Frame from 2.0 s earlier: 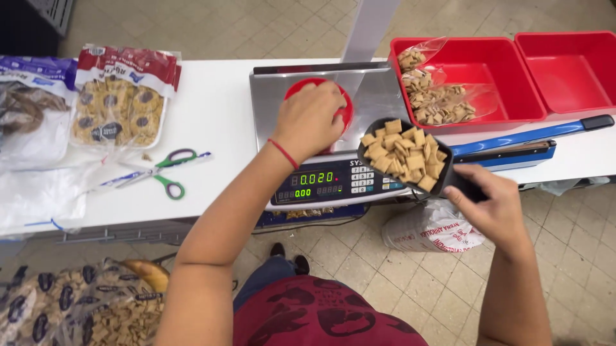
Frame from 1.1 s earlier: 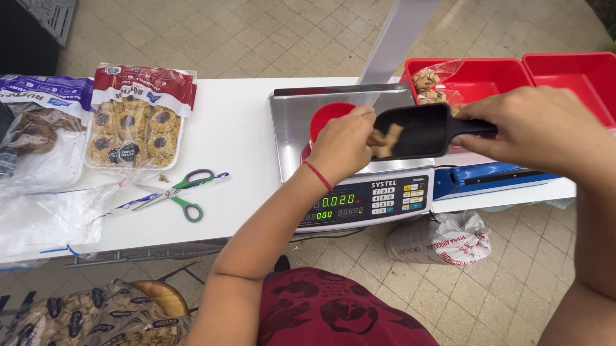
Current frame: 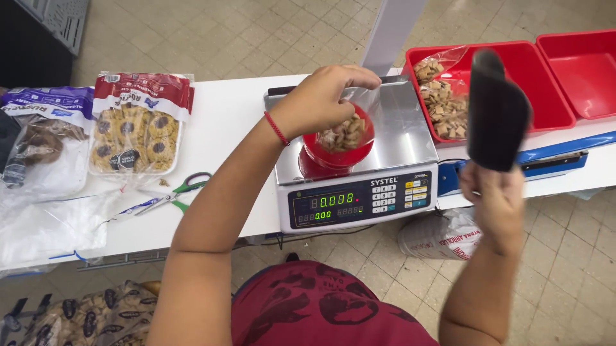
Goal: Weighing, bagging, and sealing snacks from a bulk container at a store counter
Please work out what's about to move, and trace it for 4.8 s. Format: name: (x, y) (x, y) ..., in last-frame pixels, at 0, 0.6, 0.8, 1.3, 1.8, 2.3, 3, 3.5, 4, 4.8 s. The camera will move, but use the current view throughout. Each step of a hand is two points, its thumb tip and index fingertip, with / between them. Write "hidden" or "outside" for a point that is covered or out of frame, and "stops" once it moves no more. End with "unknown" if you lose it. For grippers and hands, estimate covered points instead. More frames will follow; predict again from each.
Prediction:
black plastic scoop: (498, 120) (378, 20) (401, 10) (409, 20) (455, 24) (397, 23) (455, 88) (293, 274) (208, 332) (198, 339)
small clear plastic bag: (345, 125) (347, 110) (345, 96) (357, 108) (347, 100) (347, 115) (346, 145) stops
large printed bulk bag of cereal squares: (87, 319) (87, 319) (87, 319) (87, 319) (87, 319) (87, 319) (87, 319) (87, 319) (87, 319) outside
left hand: (341, 104)/(379, 89) (338, 158)/(311, 64) (343, 139)/(327, 97) (375, 152)/(310, 72) (380, 136)/(355, 98) (364, 146)/(319, 71) (375, 170)/(368, 111) (222, 263)/(209, 249) outside outside
right hand: (481, 162)/(472, 179) (371, 69)/(381, 69) (378, 41)/(398, 46) (370, 28)/(387, 52) (388, 18)/(410, 44) (361, 53)/(391, 67) (428, 149)/(438, 135) (324, 274)/(320, 267) (245, 318)/(230, 314) (207, 334)/(207, 323)

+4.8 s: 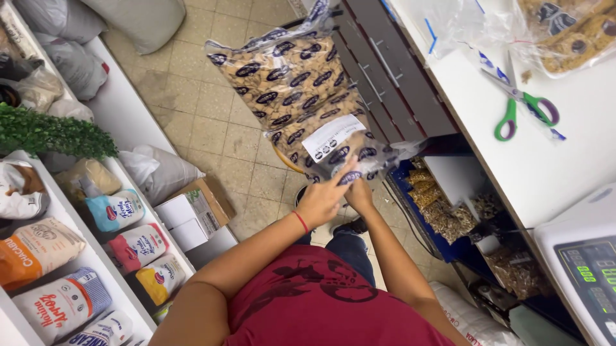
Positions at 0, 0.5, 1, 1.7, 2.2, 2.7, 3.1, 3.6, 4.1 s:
black plastic scoop: (353, 182) (341, 176) (344, 161) (504, 255) outside outside outside outside outside
large printed bulk bag of cereal squares: (303, 101) (290, 99) (290, 98) (587, 148) stops
left hand: (336, 203)/(355, 182) (313, 184)/(345, 148) (314, 173)/(334, 134) (459, 204)/(481, 195) outside outside outside outside outside
right hand: (343, 181)/(347, 173) (330, 178)/(333, 169) (354, 183)/(361, 174) (519, 293)/(536, 284) outside outside outside outside outside

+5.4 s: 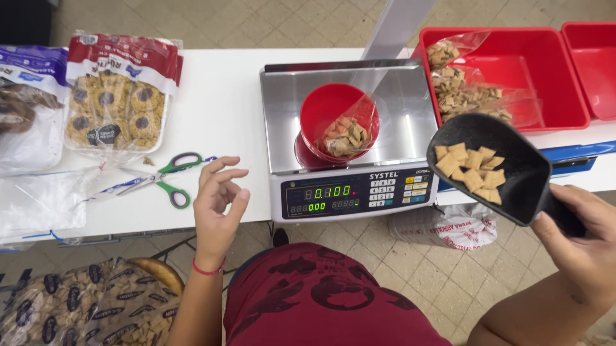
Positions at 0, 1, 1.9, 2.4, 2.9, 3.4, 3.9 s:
black plastic scoop: (493, 169) (522, 179) (578, 180) (559, 177) (500, 181) (386, 208) (212, 228)
small clear plastic bag: (347, 133) (347, 133) (513, 42) (499, 54) (483, 62) (483, 62) hidden
left hand: (245, 189)/(246, 176) (358, 179)/(351, 72) outside (528, 42)/(519, 42) (538, 68)/(543, 48) (263, 230)/(249, 223) (40, 244)/(30, 230)
right hand: (533, 211)/(541, 185) (526, 221)/(549, 208) (584, 223)/(606, 207) (581, 210)/(593, 196) (536, 197)/(535, 182) (425, 209)/(412, 197) (248, 240)/(243, 225)

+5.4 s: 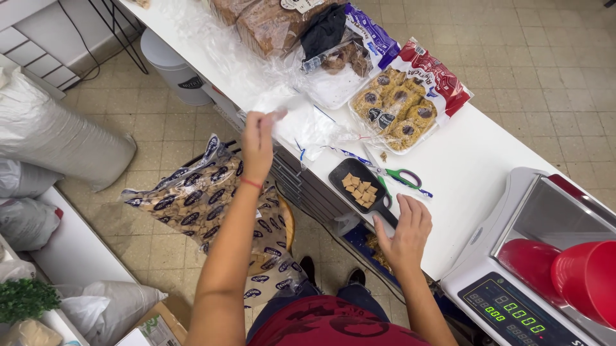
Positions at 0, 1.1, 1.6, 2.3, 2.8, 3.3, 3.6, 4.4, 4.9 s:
small clear plastic bag: (277, 108) (379, 189) (258, 160) (349, 229) (408, 312) outside hidden hidden (306, 341)
left hand: (268, 116)/(272, 126) (347, 186)/(334, 187) (260, 166)/(253, 169) (353, 221)/(335, 243) (410, 301)/(408, 304) (393, 330)/(390, 330) outside outside outside/(311, 323)
right hand: (376, 216)/(398, 196) (422, 188)/(421, 191) (363, 115)/(364, 116) (354, 239)/(359, 245) (420, 306)/(426, 312) outside outside outside (380, 220)/(391, 203)

